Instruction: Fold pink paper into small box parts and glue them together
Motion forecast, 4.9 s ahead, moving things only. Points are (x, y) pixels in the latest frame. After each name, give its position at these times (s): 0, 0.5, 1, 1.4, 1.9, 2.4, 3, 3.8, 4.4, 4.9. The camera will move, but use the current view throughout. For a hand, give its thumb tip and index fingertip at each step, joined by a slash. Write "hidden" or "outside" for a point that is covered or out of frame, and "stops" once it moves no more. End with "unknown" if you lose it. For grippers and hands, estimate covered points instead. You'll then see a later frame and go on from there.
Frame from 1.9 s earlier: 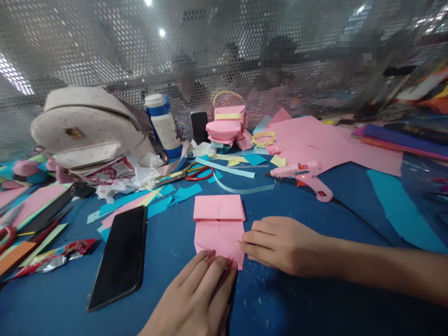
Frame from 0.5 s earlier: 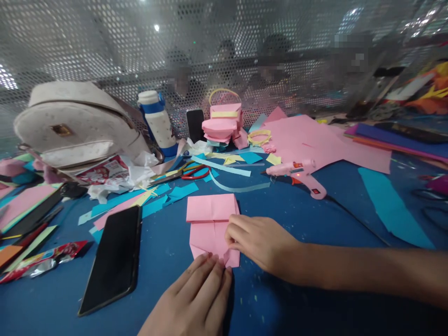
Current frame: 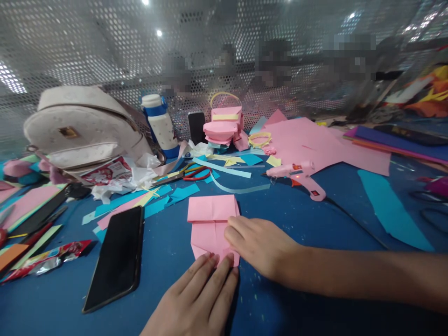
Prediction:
left hand: (219, 297)/(238, 272) (217, 294)/(230, 275) (214, 296)/(231, 276) (214, 299)/(232, 276) (220, 297)/(235, 276) (221, 294)/(235, 273) (226, 294)/(236, 280) (227, 288)/(237, 275) (230, 288)/(242, 270) (233, 290)/(244, 279)
right hand: (235, 237)/(231, 243) (237, 250)/(233, 249) (233, 251)/(240, 256) (231, 248)/(227, 250) (231, 249)/(228, 253) (243, 250)/(240, 250) (239, 253)/(235, 251) (243, 252)/(243, 257) (258, 254)/(262, 255) (247, 268)/(237, 257)

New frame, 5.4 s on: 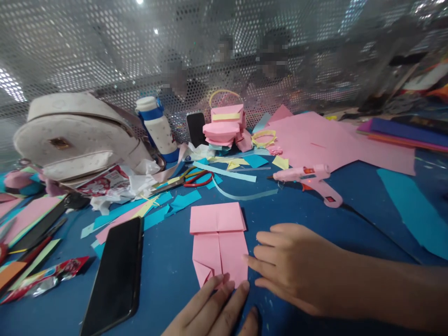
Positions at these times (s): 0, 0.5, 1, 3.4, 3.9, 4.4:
folded pink paper: (219, 243) (220, 248) (219, 245) (224, 255) stops
right hand: (257, 282)/(263, 277) (245, 270)/(243, 267) (248, 279)/(240, 277) (258, 288)/(254, 293) unknown

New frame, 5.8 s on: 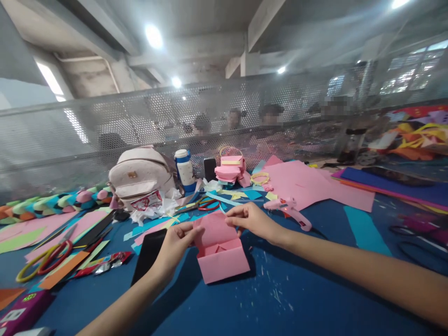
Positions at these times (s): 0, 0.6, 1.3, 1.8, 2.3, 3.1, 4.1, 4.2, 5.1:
folded pink paper: (220, 247) (216, 247) (220, 248) (218, 249) (214, 246) (209, 248) (200, 254) stops
left hand: (207, 227)/(200, 244) (212, 221)/(211, 227) (206, 217)/(208, 233) (206, 222)/(213, 225) (201, 223)/(198, 221) (205, 224)/(202, 214) (209, 228)/(208, 232) (209, 230)/(208, 234) (206, 227)/(205, 231)
right hand: (224, 222)/(223, 222) (222, 223)/(219, 221) (223, 218)/(226, 219) (222, 224)/(224, 218) (221, 220)/(225, 216) (220, 223)/(224, 220) (219, 229)/(213, 229) (219, 231)/(212, 231) (300, 206)/(306, 226)

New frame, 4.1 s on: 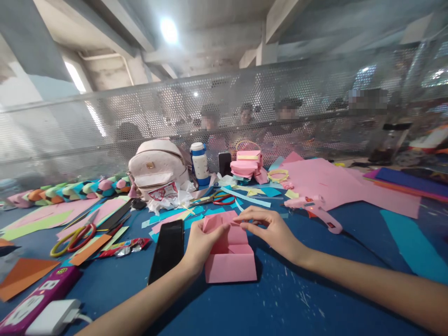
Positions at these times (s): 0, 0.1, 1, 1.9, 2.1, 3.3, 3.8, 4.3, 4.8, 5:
folded pink paper: (229, 247) (230, 249) (230, 250) (231, 246) (230, 245) (229, 244) (229, 244) (230, 243) (237, 230) (237, 230)
pink hot glue gun: (314, 207) (314, 207) (314, 207) (272, 211) (268, 210) (268, 210) (267, 209) (267, 212) (288, 202) (283, 211)
left hand: (230, 222)/(227, 226) (231, 223)/(228, 228) (227, 221)/(224, 225) (229, 225)/(227, 227) (228, 224)/(227, 224) (227, 224)/(226, 226) (226, 224)/(226, 225) (226, 224)/(225, 224) (214, 213)/(207, 197) (254, 239)/(254, 231)
right hand: (242, 224)/(235, 223) (241, 226)/(234, 225) (336, 205)/(342, 228) (272, 221)/(271, 228) (264, 221)/(270, 232) (262, 221)/(268, 231) (264, 214)/(274, 231) (264, 218)/(283, 240) (289, 207)/(295, 225) (289, 223)/(280, 230)

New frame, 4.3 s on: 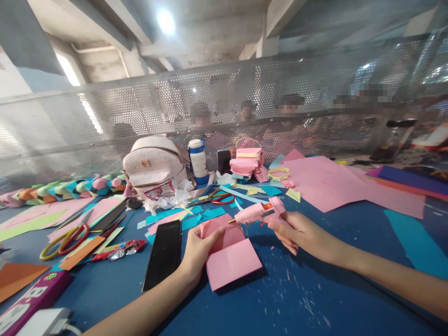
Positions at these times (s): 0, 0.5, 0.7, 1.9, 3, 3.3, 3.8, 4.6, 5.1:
folded pink paper: (230, 250) (239, 239) stops
pink hot glue gun: (270, 214) (292, 202) (289, 211) (249, 219) (248, 227) (250, 229) (255, 234) (245, 219) (291, 218)
translucent glue stick: hidden hidden hidden hidden (293, 218) (302, 219) (302, 230) (303, 208) (373, 236)
left hand: (226, 226)/(225, 225) (213, 215)/(205, 198) (256, 244)/(255, 234) (260, 237)/(266, 239) (265, 247)/(269, 254) (271, 251)/(271, 264) (272, 254)/(273, 267) (260, 238)/(266, 251) (302, 236)/(311, 254)
right hand: (267, 221)/(286, 243) (293, 209)/(299, 227) (294, 227)/(283, 233) (268, 195)/(269, 196) (312, 226)/(309, 235) (320, 220)/(308, 221) (306, 229)/(307, 243) (332, 181)/(300, 181) (274, 224)/(261, 231)

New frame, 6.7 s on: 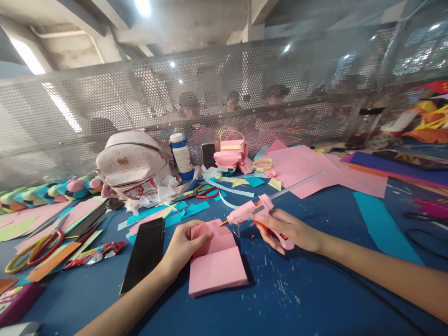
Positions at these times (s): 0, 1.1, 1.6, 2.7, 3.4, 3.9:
left hand: (215, 231)/(211, 236) (210, 226)/(208, 228) (213, 228)/(211, 231) stops
right hand: (255, 216)/(270, 239) (259, 214)/(272, 234) (255, 216)/(267, 235) (253, 218)/(261, 237) stops

